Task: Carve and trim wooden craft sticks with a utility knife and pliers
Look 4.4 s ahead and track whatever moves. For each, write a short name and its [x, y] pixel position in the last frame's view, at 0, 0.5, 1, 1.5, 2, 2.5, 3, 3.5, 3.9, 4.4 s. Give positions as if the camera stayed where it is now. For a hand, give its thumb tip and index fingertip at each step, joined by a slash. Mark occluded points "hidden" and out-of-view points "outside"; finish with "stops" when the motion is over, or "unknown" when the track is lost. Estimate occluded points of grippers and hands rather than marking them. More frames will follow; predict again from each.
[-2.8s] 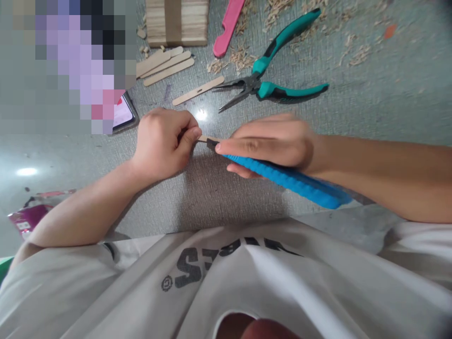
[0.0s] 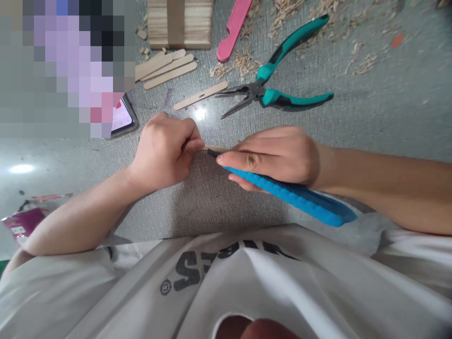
blue utility knife: [282, 191] [283, 193] [280, 192] [276, 193] [274, 189] [273, 188] [277, 190] [284, 189] [288, 189] [294, 192]
right hand: [225, 170]/[218, 172] [226, 171]/[220, 173] [228, 170]/[216, 172] [229, 171]/[213, 168] [225, 171]/[211, 163] [222, 173]/[210, 164] [225, 169]/[209, 165] [230, 172]/[216, 166] [233, 170]/[217, 167] [235, 178]/[235, 176]

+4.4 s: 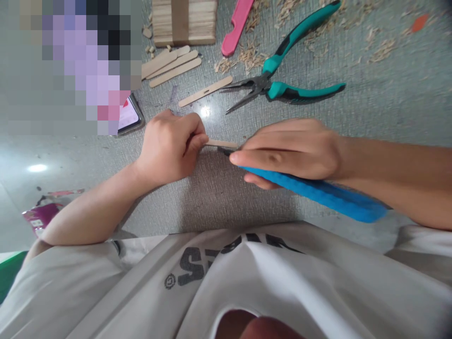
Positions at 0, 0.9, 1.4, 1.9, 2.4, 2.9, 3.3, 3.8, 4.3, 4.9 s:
blue utility knife: [302, 187] [327, 163] [327, 161] [330, 161] [329, 158] [326, 157] [324, 160] [322, 162] [317, 175] [304, 181]
wooden craft stick: [215, 143] [214, 138] [214, 140] [221, 141] [218, 147] [220, 150] stops
left hand: [202, 136]/[194, 144] [204, 133]/[200, 139] [203, 135]/[203, 139] [213, 168]/[213, 150] [225, 162]/[218, 136] [227, 171]/[219, 138] [227, 172]/[219, 139] [226, 171]/[220, 139] [227, 169]/[227, 133] [218, 164]/[229, 131]
right hand: [240, 174]/[240, 172] [246, 152]/[230, 140] [245, 147]/[229, 148] [243, 162]/[230, 151] [244, 154]/[230, 150] [242, 153]/[227, 149] [243, 154]/[228, 154] [242, 156]/[230, 156] [238, 162]/[231, 156] [231, 156]/[231, 161]

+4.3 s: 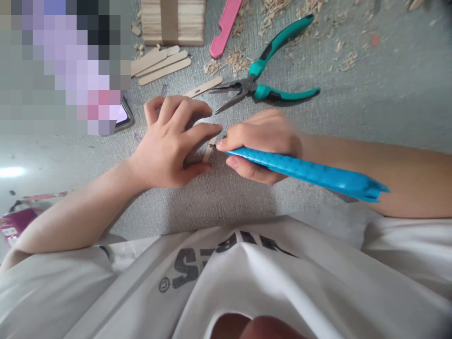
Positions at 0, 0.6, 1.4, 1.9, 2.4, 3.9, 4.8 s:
blue utility knife: [298, 169] [287, 176] [305, 159] [313, 166] [320, 155] [316, 142] [313, 168]
wooden craft stick: [210, 151] [209, 150] [208, 145] [207, 146] [207, 146] [198, 134] [203, 131]
left hand: [217, 167]/[217, 132] [208, 163]/[219, 130] [215, 170]/[216, 124] [199, 147]/[168, 83] [198, 148]/[170, 94] [195, 140]/[174, 74] [205, 157]/[208, 121]
right hand: [228, 159]/[221, 154] [221, 154]/[221, 159] [234, 156]/[221, 146] [244, 162]/[227, 157] [246, 157]/[229, 152] [251, 146]/[237, 137] [242, 163]/[231, 156]

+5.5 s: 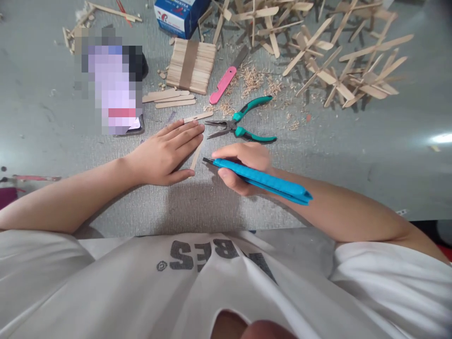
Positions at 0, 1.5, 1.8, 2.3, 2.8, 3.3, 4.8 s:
blue utility knife: [258, 179] [239, 184] [239, 184] [238, 185] [239, 178] [240, 168] [240, 172]
left hand: [194, 176]/[207, 136] [196, 176]/[210, 146] stops
right hand: [217, 170]/[210, 162] [206, 179]/[199, 170] [206, 179]/[199, 170] [208, 179]/[198, 171] [205, 174]/[199, 171] [210, 170]/[202, 161] [207, 175]/[201, 165]

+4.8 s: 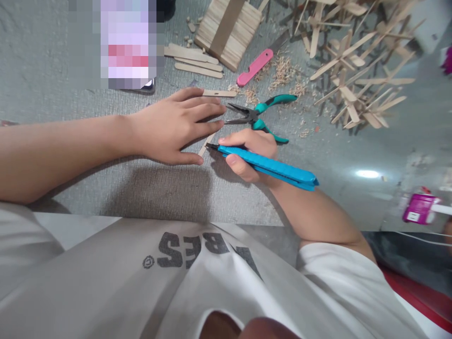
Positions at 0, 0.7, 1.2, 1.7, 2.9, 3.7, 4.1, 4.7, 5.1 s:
blue utility knife: [263, 165] [259, 168] [257, 174] [373, 127] outside [289, 182] [282, 170] [283, 168] [285, 167]
wooden craft stick: [206, 144] [206, 145] [207, 143] [210, 146] [207, 145] [207, 145] [207, 145] [209, 139] [218, 143]
left hand: [204, 163]/[226, 133] [205, 163]/[227, 135] [206, 161]/[226, 136] [205, 163]/[221, 124] unknown
right hand: [224, 161]/[218, 149] [222, 162]/[218, 150] [218, 159]/[212, 157] [402, 87]/[317, 89] outside [243, 166]/[236, 146] [235, 153]/[225, 149] [233, 160]/[232, 150] [238, 158]/[233, 147]

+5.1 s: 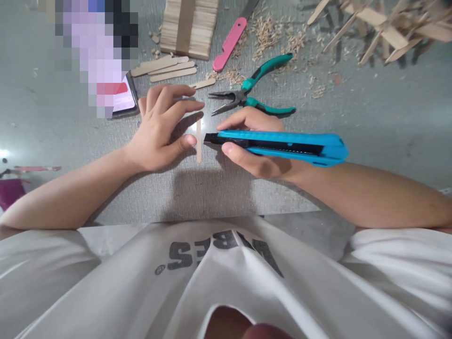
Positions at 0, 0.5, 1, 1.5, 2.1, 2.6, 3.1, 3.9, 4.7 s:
blue utility knife: [277, 145] [276, 145] [262, 153] [253, 163] [254, 160] [255, 158] [258, 157] [260, 150] [258, 156]
wooden craft stick: [199, 140] [198, 137] [198, 136] [199, 138] [200, 139] [193, 114] [189, 119] [192, 116] [191, 120]
left hand: [198, 140]/[205, 107] [206, 152]/[202, 118] [215, 156]/[198, 125] [211, 156]/[199, 124] [205, 151]/[199, 122] [214, 140]/[201, 139] [213, 134]/[199, 148] [214, 135]/[200, 140] [207, 138]/[190, 143]
right hand: [221, 149]/[218, 139] [221, 152]/[219, 135] [209, 149]/[212, 139] [209, 153]/[210, 143] [206, 146]/[207, 143] [206, 153]/[215, 130] [209, 158]/[217, 127] [210, 151]/[223, 122] [205, 150]/[216, 129]

